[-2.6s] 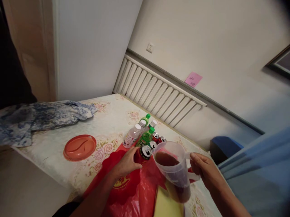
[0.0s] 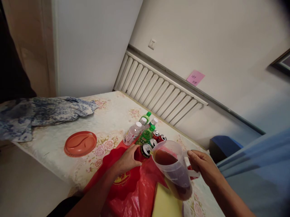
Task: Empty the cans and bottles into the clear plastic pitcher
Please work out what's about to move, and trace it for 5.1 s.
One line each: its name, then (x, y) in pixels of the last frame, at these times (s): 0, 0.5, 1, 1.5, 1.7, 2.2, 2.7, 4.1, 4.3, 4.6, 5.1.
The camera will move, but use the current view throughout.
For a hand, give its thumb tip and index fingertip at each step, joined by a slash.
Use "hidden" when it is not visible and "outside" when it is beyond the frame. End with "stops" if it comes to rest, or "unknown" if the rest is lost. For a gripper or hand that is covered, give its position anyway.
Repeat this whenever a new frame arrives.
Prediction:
clear plastic pitcher: (174, 170) (174, 170) (174, 170) (172, 170) (171, 170) (168, 163) (164, 163) hidden (167, 162) stops
red can with black top band: (144, 153) (144, 153) (144, 153) (143, 153) (143, 153) (143, 151) (142, 150) (148, 181) (160, 196) (181, 215) outside
left hand: (140, 163)/(143, 146) (139, 164)/(143, 145) (139, 164)/(143, 147) (139, 164)/(143, 147) (139, 163)/(143, 147) (140, 161)/(142, 144) (139, 161)/(141, 142) (148, 200)/(149, 173) outside/(161, 186) outside/(183, 204) outside/(206, 216)
right hand: (187, 150)/(194, 163) (186, 150)/(194, 165) (186, 151)/(193, 165) (185, 151)/(192, 165) (187, 153)/(194, 167) (192, 153)/(194, 168) (187, 164)/(187, 173) unknown

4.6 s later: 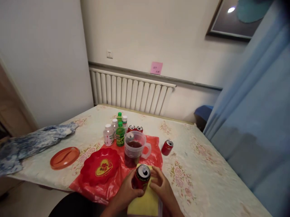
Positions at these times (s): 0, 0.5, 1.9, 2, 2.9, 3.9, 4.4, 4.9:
red can with black top band: (141, 178) (160, 181) (178, 150) stops
left hand: (142, 193)/(143, 170) (164, 196)/(162, 171) (150, 181)/(151, 177) (150, 182)/(151, 178) (150, 182)/(150, 177) (150, 182)/(150, 177) (148, 183)/(150, 178) (145, 184)/(150, 179)
right hand: (150, 184)/(152, 167) (159, 192)/(159, 173) (175, 150)/(180, 147) (175, 150)/(180, 147) (174, 152)/(179, 148) (174, 153)/(180, 148) (177, 159)/(183, 155) (178, 166)/(181, 162)

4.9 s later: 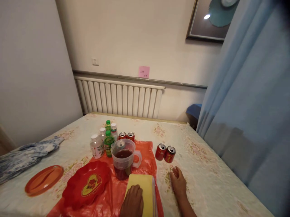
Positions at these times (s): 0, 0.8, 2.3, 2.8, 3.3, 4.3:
red soda can: (131, 137) (131, 137) hidden (133, 138) (152, 151) (143, 199)
right hand: (172, 171)/(175, 166) (169, 178)/(172, 174) unknown

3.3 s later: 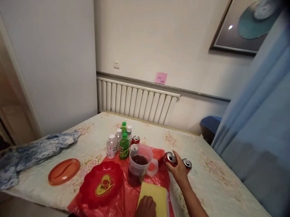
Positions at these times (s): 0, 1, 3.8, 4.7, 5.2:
red soda can: (168, 160) (162, 212) (118, 157) stops
left hand: (150, 210)/(155, 208) outside/(161, 200) (117, 163)/(116, 151) (117, 165)/(117, 152) (115, 166)/(115, 152)
right hand: (167, 162)/(172, 151) outside/(165, 192) unknown

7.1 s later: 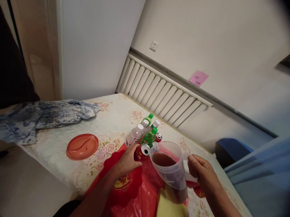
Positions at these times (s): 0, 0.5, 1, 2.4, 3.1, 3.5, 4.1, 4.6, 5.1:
right hand: (188, 155)/(194, 170) (186, 153)/(193, 167) (186, 152)/(193, 166) stops

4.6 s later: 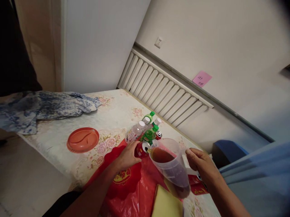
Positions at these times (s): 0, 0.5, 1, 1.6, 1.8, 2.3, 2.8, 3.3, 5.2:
clear plastic pitcher: (171, 168) (171, 167) (169, 166) (167, 162) (167, 162) (170, 164) stops
red soda can: (143, 149) (143, 149) (143, 149) (143, 149) (143, 149) (141, 155) (168, 199) outside (212, 195)
left hand: (138, 159)/(143, 143) (139, 159)/(143, 143) (139, 158)/(143, 143) (140, 157)/(144, 141) (140, 158)/(144, 142) (140, 166)/(142, 145) outside/(167, 184) outside unknown
right hand: (185, 149)/(192, 162) (185, 150)/(192, 163) (193, 155)/(195, 169) (190, 162)/(190, 171) (190, 165)/(189, 173) (193, 167)/(188, 175) outside/(185, 192) outside (210, 198)/(214, 194)

